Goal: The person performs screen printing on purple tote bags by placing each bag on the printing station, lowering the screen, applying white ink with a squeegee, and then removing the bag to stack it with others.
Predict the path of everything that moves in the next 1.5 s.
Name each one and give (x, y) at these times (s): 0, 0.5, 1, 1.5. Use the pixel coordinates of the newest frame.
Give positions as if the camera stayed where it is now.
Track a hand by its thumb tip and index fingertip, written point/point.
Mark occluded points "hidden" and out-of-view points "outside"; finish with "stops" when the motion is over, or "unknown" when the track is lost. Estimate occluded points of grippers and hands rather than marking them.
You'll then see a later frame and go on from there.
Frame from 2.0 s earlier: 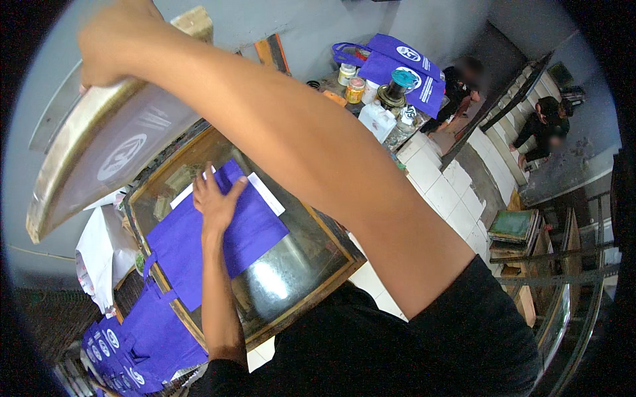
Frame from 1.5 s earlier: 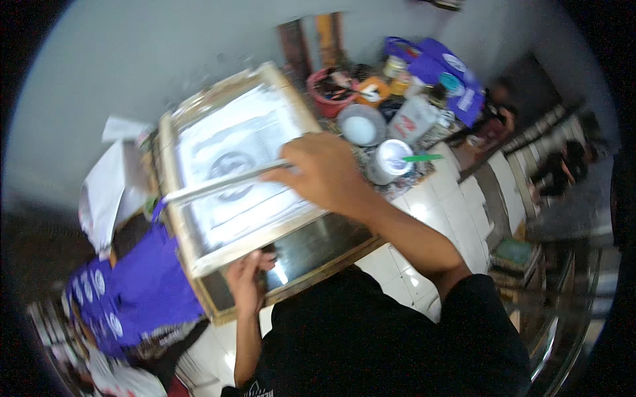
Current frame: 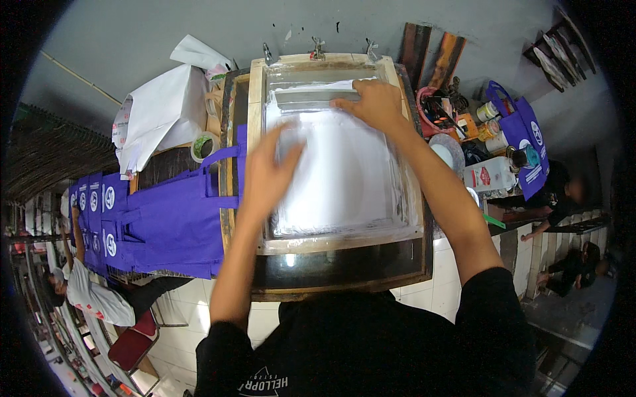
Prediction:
metal-handled squeegee: (320, 99) (323, 141) (326, 224) (335, 215)
left hand: (301, 146)/(291, 126) (299, 142)/(289, 132) (302, 229)/(295, 219) (282, 251)/(208, 228)
right hand: (333, 105)/(360, 95) (337, 147)/(365, 136) (347, 225)/(373, 215) (379, 225)/(384, 210)

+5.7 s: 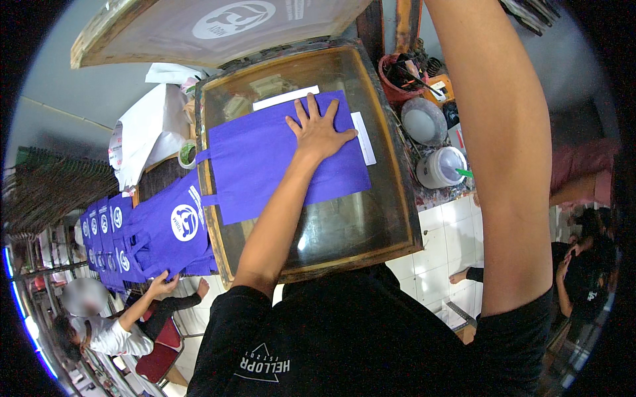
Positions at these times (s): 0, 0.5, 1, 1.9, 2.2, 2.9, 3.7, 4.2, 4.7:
wooden screen printing frame: hidden (232, 23) (292, 136) (298, 140) (296, 143) (296, 143) (287, 140) (234, 100) (217, 41)
metal-handled squeegee: hidden hidden (293, 174) (271, 79) (279, 83) (284, 134) (294, 199) (221, 28) hidden
purple tote bag: (288, 159) (288, 157) (193, 172) (193, 172) (193, 172) (193, 172) (193, 172) (271, 140) (270, 109)
left hand: (355, 134)/(334, 102) (354, 123)/(327, 89) (288, 227)/(299, 234) (281, 236)/(301, 233) (264, 165)/(268, 156) (262, 142)/(255, 138) (259, 236)/(202, 208) (244, 182)/(239, 172) (251, 179)/(247, 169)

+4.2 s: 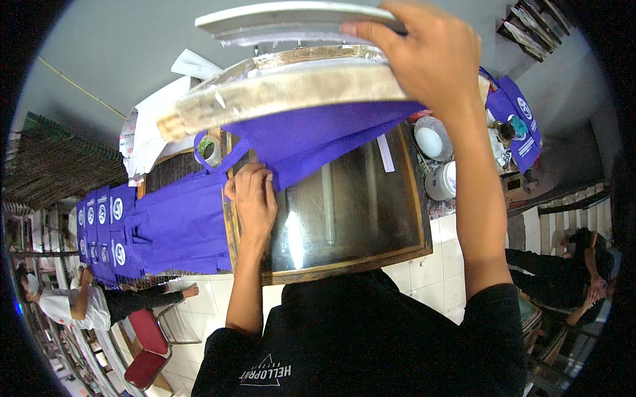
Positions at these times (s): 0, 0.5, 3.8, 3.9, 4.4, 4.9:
wooden screen printing frame: (303, 87) (289, 34) hidden (283, 26) (307, 113) (321, 143)
metal-handled squeegee: (303, 22) hidden hidden hidden (303, 60) (322, 196)
purple tote bag: (308, 137) (311, 108) hidden hidden hidden hidden
purple tote bag: (181, 226) (181, 226) (305, 163) (306, 162) (241, 167) (241, 167)
left hand: (271, 177)/(268, 167) (278, 175)/(277, 164) (377, 145)/(356, 112) (376, 143)/(355, 110) (310, 155)/(310, 137) (320, 230)/(324, 238)
right hand: (357, 28)/(387, 26) outside unknown

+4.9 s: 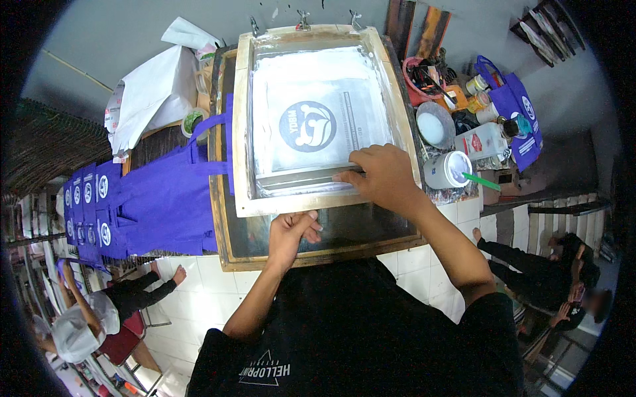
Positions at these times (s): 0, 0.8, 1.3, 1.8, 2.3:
metal-handled squeegee: (318, 177) (308, 58) (308, 89) (312, 162) (319, 181)
left hand: (313, 212)/(316, 221) (306, 191)/(314, 189) (282, 92)/(274, 85) (284, 166)/(280, 158) (273, 214)/(237, 177)
right hand: (338, 177)/(359, 165) (320, 68)/(342, 56) (321, 97)/(345, 85) (331, 168)/(358, 156) (352, 187)/(361, 175)

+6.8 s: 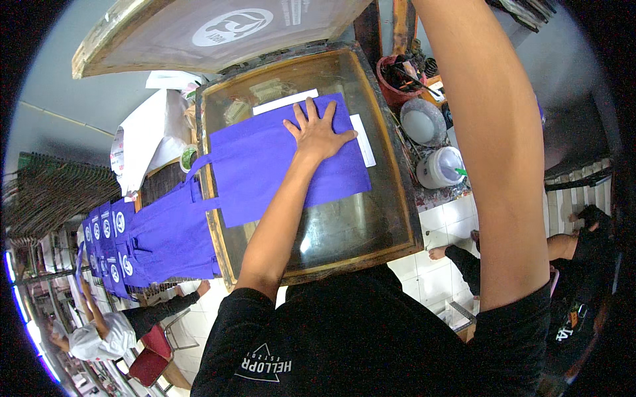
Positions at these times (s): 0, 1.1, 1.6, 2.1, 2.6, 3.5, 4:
wooden screen printing frame: hidden (294, 142) (295, 142) (288, 143) (288, 143) (268, 144) (227, 126)
metal-handled squeegee: hidden (291, 171) (272, 77) (277, 101) (287, 155) (283, 186) (230, 54)
purple tote bag: (288, 161) (188, 175) (188, 175) (188, 175) (188, 175) (188, 175) (282, 171)
left hand: (357, 135)/(331, 103) (299, 234)/(306, 243) (290, 240)/(307, 234) (254, 108)/(248, 101) (264, 165)/(258, 158) (268, 221)/(223, 200) (268, 215)/(255, 201)

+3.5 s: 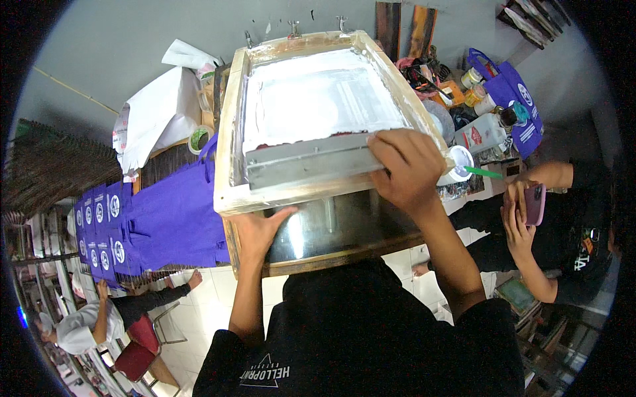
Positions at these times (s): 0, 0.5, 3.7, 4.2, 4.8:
wooden screen printing frame: (318, 114) (294, 84) hidden (293, 107) (322, 126)
metal-handled squeegee: (318, 162) (301, 20) hidden (301, 43) (322, 186)
purple tote bag: (211, 154) (316, 149) hidden hidden hidden
purple tote bag: (179, 220) (179, 220) (304, 148) (346, 164) (346, 164)
left hand: (286, 204)/(241, 180) (285, 199)/(273, 183) (373, 124)/(349, 94) (274, 158)/(293, 142) (259, 213)/(274, 212)
right hand: (372, 164)/(374, 144) (361, 28)/(387, 23) unknown

